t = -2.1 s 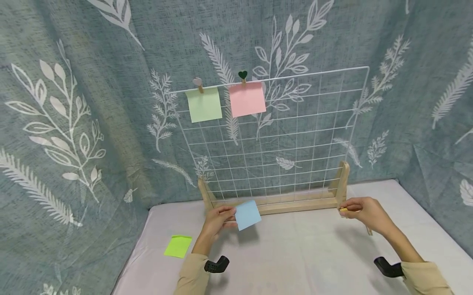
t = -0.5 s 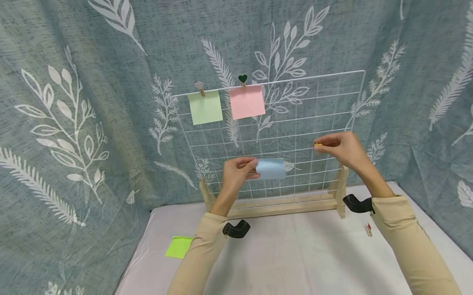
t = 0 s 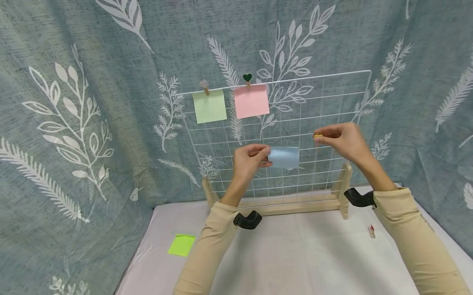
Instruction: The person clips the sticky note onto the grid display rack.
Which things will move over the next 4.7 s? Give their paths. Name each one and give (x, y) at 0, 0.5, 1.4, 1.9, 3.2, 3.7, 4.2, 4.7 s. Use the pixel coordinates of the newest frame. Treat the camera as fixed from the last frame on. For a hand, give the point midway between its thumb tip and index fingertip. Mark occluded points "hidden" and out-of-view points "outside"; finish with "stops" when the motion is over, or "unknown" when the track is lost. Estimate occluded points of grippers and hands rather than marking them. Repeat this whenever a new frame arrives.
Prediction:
light blue sticky note: (284, 157) (288, 141) (290, 101) (287, 98) (289, 96) stops
yellow heart clothespin: (318, 138) (314, 118) (314, 82) (301, 69) (289, 76) stops
left hand: (260, 148) (265, 132) (269, 92) (266, 88) (268, 86) (268, 91) (272, 110) (272, 138)
right hand: (302, 136) (299, 118) (301, 83) (289, 71) (278, 76) (293, 82) (297, 114) (299, 141)

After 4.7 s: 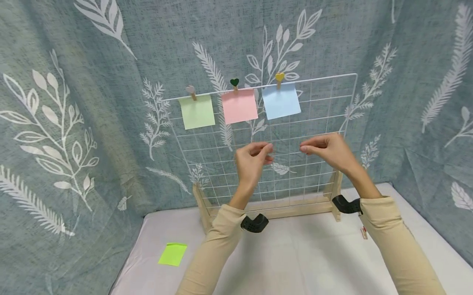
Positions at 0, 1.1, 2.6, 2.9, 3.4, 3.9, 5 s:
neon green sticky note: (173, 254) (173, 254) (174, 256) (176, 255) (185, 247) (193, 248) (231, 218)
red heart clothespin: (364, 234) (364, 234) (364, 234) (363, 237) (362, 235) (363, 229) (353, 196)
left hand: (261, 144) (214, 211) (161, 242) (162, 244) (167, 242) (177, 238) (215, 210)
right hand: (289, 146) (334, 206) (350, 227) (348, 228) (346, 232) (348, 223) (340, 192)

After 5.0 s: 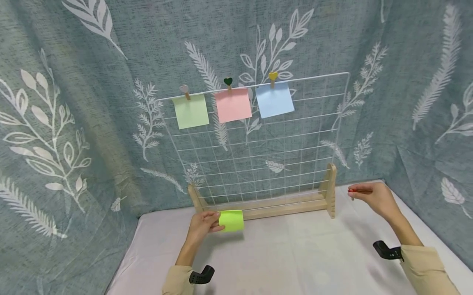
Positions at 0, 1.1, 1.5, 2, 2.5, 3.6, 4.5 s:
neon green sticky note: (231, 220) (286, 169) (299, 159) (318, 148) (325, 114) (317, 98) (322, 92)
red heart clothespin: (352, 193) (338, 143) (341, 135) (345, 116) (346, 98) (321, 68) (318, 71)
left hand: (211, 212) (261, 162) (272, 152) (288, 139) (293, 109) (289, 91) (292, 85)
right hand: (334, 189) (320, 141) (322, 133) (326, 115) (327, 98) (306, 67) (302, 70)

